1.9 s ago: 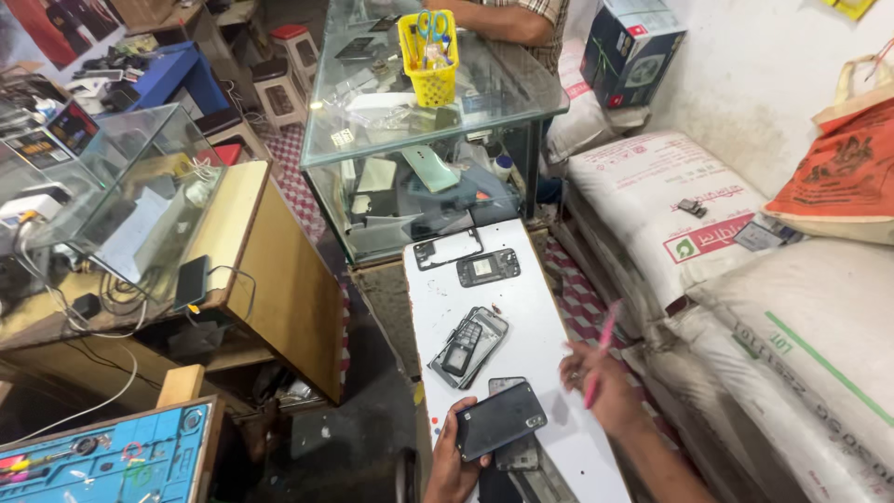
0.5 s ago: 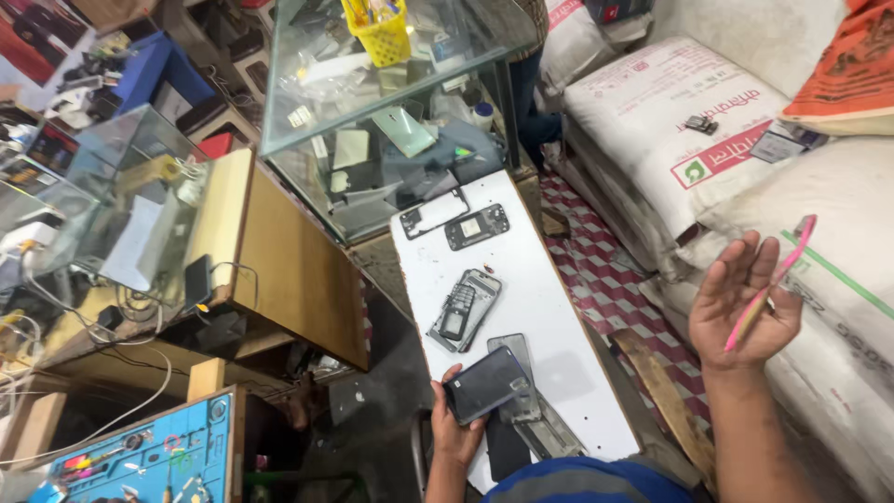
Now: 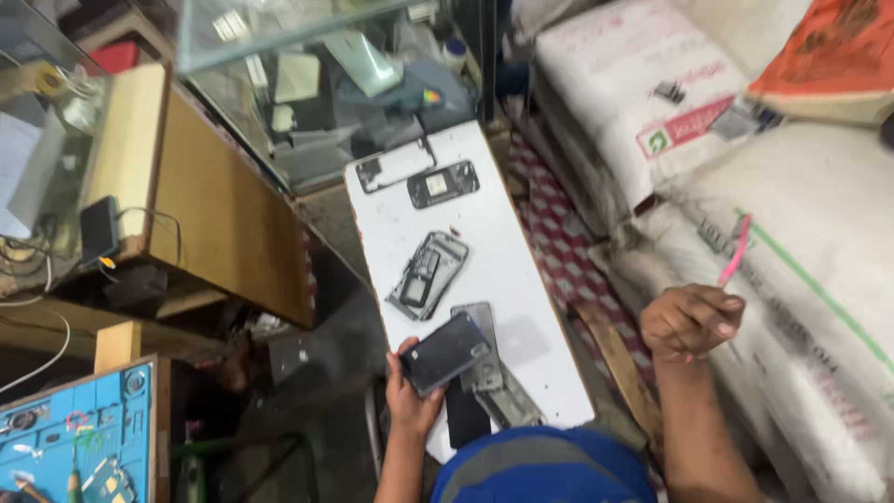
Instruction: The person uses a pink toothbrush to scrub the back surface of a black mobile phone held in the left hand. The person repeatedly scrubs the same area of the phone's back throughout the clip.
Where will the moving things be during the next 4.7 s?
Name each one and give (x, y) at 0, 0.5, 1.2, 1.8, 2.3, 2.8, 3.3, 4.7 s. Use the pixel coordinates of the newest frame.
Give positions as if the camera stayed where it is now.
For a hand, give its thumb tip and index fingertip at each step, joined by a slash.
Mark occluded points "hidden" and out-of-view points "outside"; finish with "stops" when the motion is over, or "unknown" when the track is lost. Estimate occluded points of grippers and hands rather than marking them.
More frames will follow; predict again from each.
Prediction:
pink toothbrush: (726, 277) (703, 268) (700, 375) (626, 248) (732, 258) (786, 300) (761, 310) (666, 308)
right hand: (739, 304)/(742, 311) (715, 272)/(700, 225) (726, 369)/(645, 322) (627, 259)/(557, 205) (748, 264)/(748, 218) (806, 308)/(814, 268) (820, 288)/(820, 232) (642, 307)/(620, 276)

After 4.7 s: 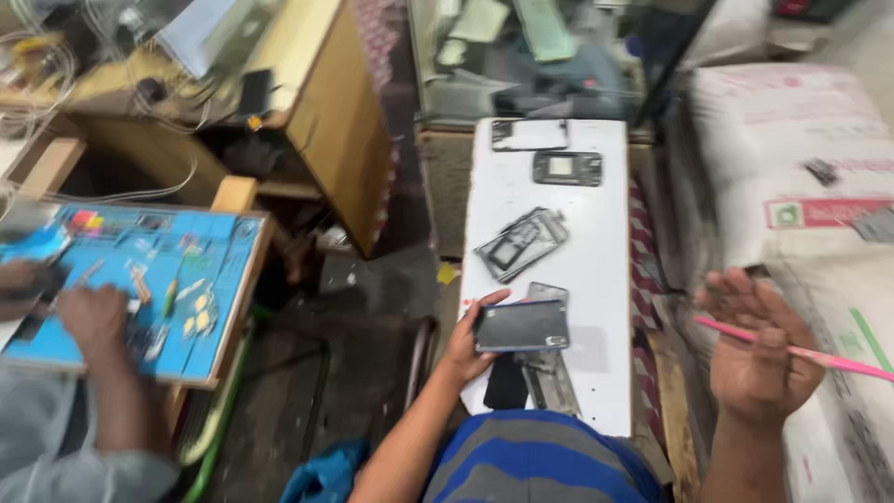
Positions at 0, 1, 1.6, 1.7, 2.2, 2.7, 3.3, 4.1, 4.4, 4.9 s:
black mobile phone with blue edge: (521, 326) (516, 317) (511, 323) (512, 323) (530, 324) (426, 283) (468, 284) (493, 298) (498, 300) (448, 330)
pink toothbrush: (799, 352) outside (824, 304) (818, 312) (624, 413) (695, 348) (699, 331) (603, 327) (606, 322) (715, 361)
left hand: (473, 300)/(509, 293) (462, 298)/(495, 290) (461, 301)/(493, 295) (461, 302)/(492, 294) (489, 341)/(519, 321) (392, 321)/(418, 277) (427, 309)/(446, 275) (456, 308)/(477, 287) (460, 306)/(482, 287) (387, 315)/(421, 290)
right hand: (770, 342)/(758, 305) (814, 236)/(785, 167) (842, 294)/(846, 262) (826, 301)/(820, 269) (585, 381)/(556, 348) (683, 344)/(675, 299) (664, 323)/(654, 287) (588, 326)/(570, 308) (590, 321)/(571, 306) (677, 373)/(649, 340)

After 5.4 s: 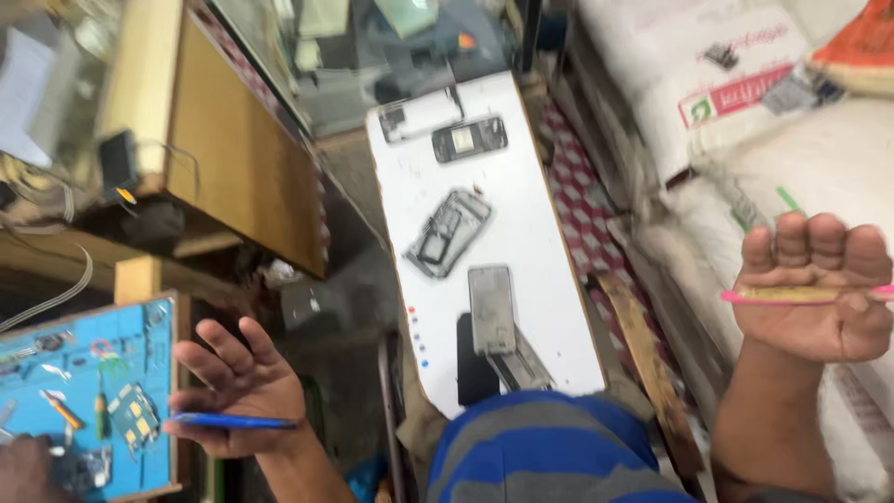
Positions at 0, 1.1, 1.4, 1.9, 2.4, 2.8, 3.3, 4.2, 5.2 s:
black mobile phone with blue edge: (235, 421) (428, 299) (432, 300) (436, 303) (437, 303) (442, 302) (436, 300) (437, 300) (455, 290)
pink toothbrush: (817, 295) (580, 275) (562, 278) (551, 276) (547, 278) (553, 271) (549, 270) (533, 278) (498, 306)
left hand: (166, 426)/(178, 396) (376, 309)/(400, 283) (380, 306)/(407, 284) (386, 305)/(414, 285) (387, 305)/(417, 287) (393, 306)/(422, 286) (383, 309)/(412, 282) (382, 306)/(417, 283) (401, 299)/(434, 274)
right hand: (843, 296)/(858, 231) (561, 279)/(539, 267) (548, 277)/(526, 275) (537, 283)/(522, 278) (531, 285)/(519, 281) (536, 285)/(525, 280) (533, 283)/(523, 271) (534, 288)/(519, 278) (506, 318)/(487, 300)

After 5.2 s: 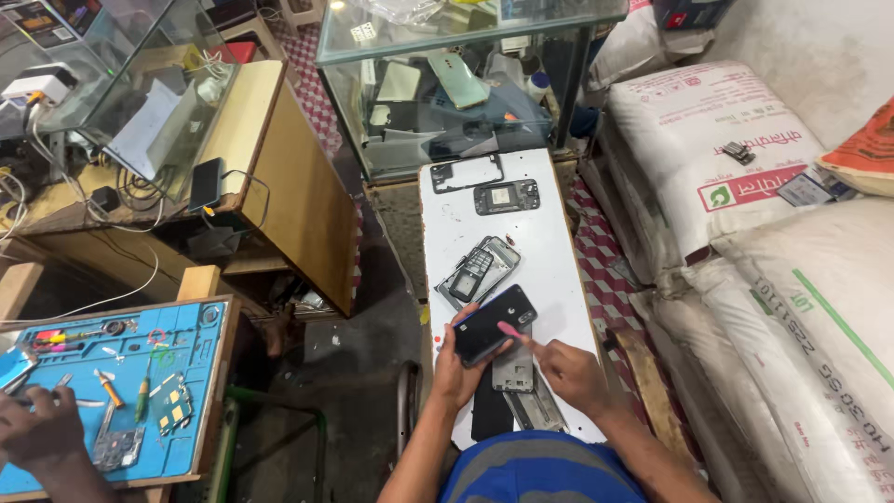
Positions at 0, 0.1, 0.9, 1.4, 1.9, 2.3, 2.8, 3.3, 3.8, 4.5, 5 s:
pink toothbrush: (532, 345) (529, 348) (532, 341) (540, 333) (537, 334) (543, 330) (536, 336) (539, 332) (547, 326) (535, 336) (534, 334)
left hand: (443, 326)/(475, 308) (451, 324)/(483, 307) (448, 323)/(477, 310) (452, 323)/(480, 313) (451, 325)/(479, 313) (457, 327)/(485, 310) (455, 326)/(481, 309) (454, 325)/(481, 308) (455, 326)/(481, 308) (462, 330)/(481, 308) (463, 329)/(482, 308)
right hand: (539, 358)/(523, 337) (537, 363)/(519, 337) (537, 355)/(523, 328) (544, 349)/(533, 319) (542, 351)/(530, 321) (545, 348)/(537, 316) (541, 350)/(526, 323) (542, 347)/(531, 318) (546, 343)/(539, 310) (539, 351)/(525, 324) (537, 348)/(527, 322)

